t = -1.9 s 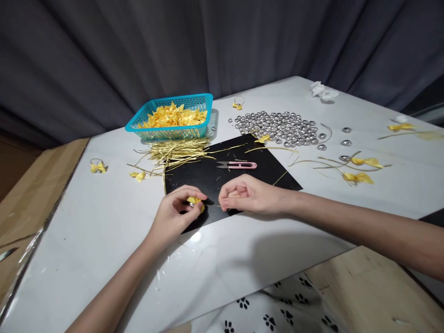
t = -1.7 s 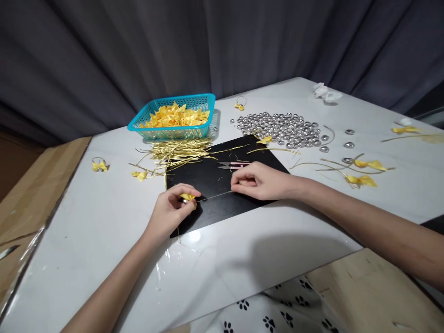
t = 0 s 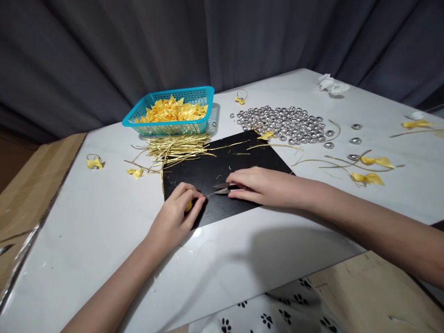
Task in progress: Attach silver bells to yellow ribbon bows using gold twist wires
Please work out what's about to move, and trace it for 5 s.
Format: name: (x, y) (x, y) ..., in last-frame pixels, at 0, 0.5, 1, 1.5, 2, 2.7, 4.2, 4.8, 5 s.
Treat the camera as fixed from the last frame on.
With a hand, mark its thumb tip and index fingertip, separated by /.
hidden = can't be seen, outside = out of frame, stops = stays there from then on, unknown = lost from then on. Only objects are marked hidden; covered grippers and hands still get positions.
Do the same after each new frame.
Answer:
yellow ribbon bow with silver bell: (189, 205) (188, 206) (187, 208) (189, 210) (180, 205) (160, 190) stops
pink thread snips: (230, 189) (234, 191) (231, 197) (230, 196) (232, 191) (263, 147) (268, 152) stops
thin gold thread: hidden hidden (251, 171) (251, 171) (255, 173) (261, 176) (213, 172) (213, 181) (217, 191)
left hand: (202, 199)/(205, 201) (200, 198)/(203, 200) (200, 200)/(205, 201) (201, 201)/(205, 203) (192, 198)/(195, 200) (249, 181)/(244, 172) unknown
right hand: (230, 195)/(232, 193) (229, 200)/(236, 194) (227, 203)/(236, 199) (227, 201)/(236, 200) (229, 197)/(244, 193) (253, 151)/(253, 153) (265, 144)/(266, 153) (266, 143)/(268, 151) (254, 162)/(255, 170)

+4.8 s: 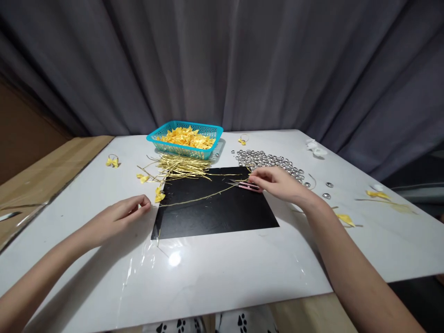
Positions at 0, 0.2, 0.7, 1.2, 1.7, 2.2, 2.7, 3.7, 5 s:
thin gold thread: (203, 197) (203, 206) (213, 190) (203, 207) (213, 218) (210, 214) (215, 214) (215, 212) (210, 208)
left hand: (150, 204)/(144, 216) (166, 195)/(166, 195) (188, 198)/(185, 214) (141, 188)/(135, 204) (201, 191)/(200, 203) (211, 206)/(208, 207) (214, 206)/(214, 214) (213, 205)/(214, 213) (209, 206)/(211, 214)
right hand: (249, 179)/(251, 186) (237, 191)/(238, 197) (246, 180)/(246, 188) (243, 204)/(243, 209) (219, 200)/(215, 203) (208, 220)/(210, 210) (219, 205)/(219, 207) (221, 204)/(218, 208) (208, 213)/(203, 210)

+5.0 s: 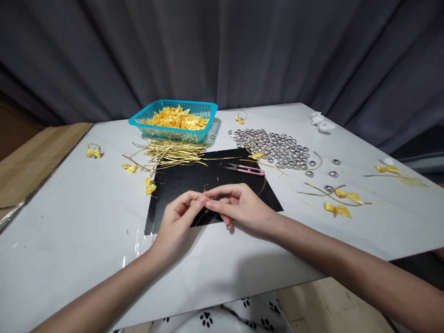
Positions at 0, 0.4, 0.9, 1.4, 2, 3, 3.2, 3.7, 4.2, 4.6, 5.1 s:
left hand: (205, 196)/(208, 205) (205, 197)/(206, 207) (204, 196)/(199, 198) (203, 198)/(202, 197) (209, 196)/(208, 205) (209, 195)/(207, 207) (208, 195)/(205, 206) (208, 197)/(206, 209) stops
right hand: (204, 205)/(200, 201) (205, 202)/(209, 202) (207, 199)/(208, 200) (208, 199)/(208, 200) (209, 196)/(210, 198) (213, 203)/(212, 203) (212, 200)/(213, 201) (214, 197)/(215, 202) (213, 198)/(213, 204) (214, 196)/(215, 201) (212, 203)/(211, 207)

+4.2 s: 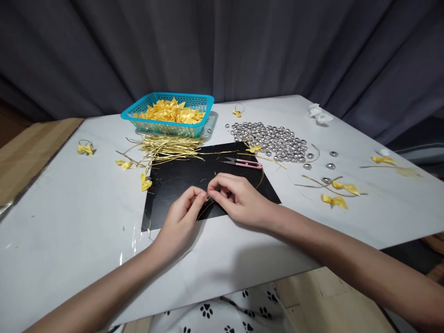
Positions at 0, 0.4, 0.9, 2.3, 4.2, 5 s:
thin gold thread: (208, 198) (209, 200) (205, 198) (213, 184) (191, 194) (206, 182)
gold twist wire: hidden hidden hidden hidden (175, 215) (188, 236)
left hand: (206, 192)/(206, 204) (206, 193)/(206, 205) (205, 192)/(204, 206) (208, 193)/(205, 207) (160, 204)/(154, 212) (172, 180)/(175, 183)
right hand: (211, 192)/(210, 198) (211, 190)/(213, 195) (209, 197)/(208, 201) (219, 169)/(222, 171) (219, 182)/(219, 185) (177, 213)/(172, 198)

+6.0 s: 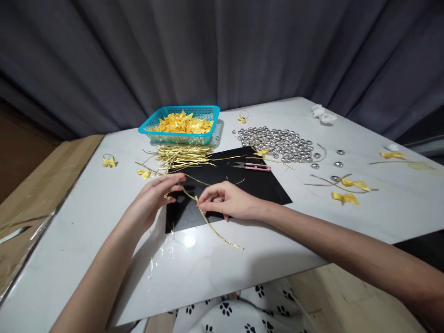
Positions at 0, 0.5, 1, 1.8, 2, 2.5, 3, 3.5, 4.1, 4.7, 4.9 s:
thin gold thread: (205, 182) (202, 173) (201, 174) (205, 175) (205, 175) (205, 176) (206, 176) (206, 175) (209, 176) stops
gold twist wire: (210, 225) (199, 213) (200, 221) (180, 231) (176, 233) (180, 224) (196, 227) (186, 235) (210, 197) stops
left hand: (182, 177)/(184, 175) (211, 199)/(207, 214) (209, 197)/(204, 212) (203, 204)/(201, 216) (201, 205)/(200, 217) (203, 206)/(197, 219) (206, 198)/(196, 212) (205, 208)/(192, 214) (205, 196)/(203, 189) (207, 197)/(206, 195) (208, 199)/(207, 196)
right hand: (198, 208)/(197, 208) (208, 196)/(208, 198) (206, 198)/(201, 191) (205, 194)/(206, 197) (206, 190)/(212, 194) (211, 185)/(213, 189) (206, 193)/(209, 198) (207, 190)/(212, 195) (209, 193)/(211, 201) stops

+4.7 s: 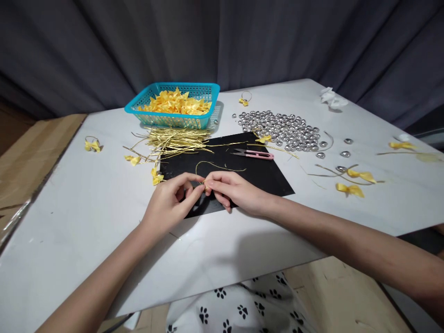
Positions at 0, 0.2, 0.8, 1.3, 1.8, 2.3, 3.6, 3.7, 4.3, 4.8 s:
gold twist wire: (206, 186) (205, 184) (189, 175) (198, 167) (196, 174) (198, 173) (201, 173) (201, 173) (203, 171) (204, 177)
left hand: (203, 187)/(202, 184) (204, 189)/(204, 185) (202, 186)/(202, 190) (204, 184)/(201, 194) (195, 182)/(194, 187) (194, 176)/(192, 185) (200, 178)/(198, 184) (200, 178)/(198, 184) (199, 180)/(197, 185) (198, 188)/(198, 192)
right hand: (206, 182)/(210, 192) (206, 179)/(210, 190) (206, 179)/(207, 188) (208, 176)/(210, 184) (199, 195)/(209, 193) (208, 183)/(203, 185) (211, 187)/(208, 191) (211, 188)/(208, 191) (211, 191)/(209, 195) (212, 190)/(208, 196)

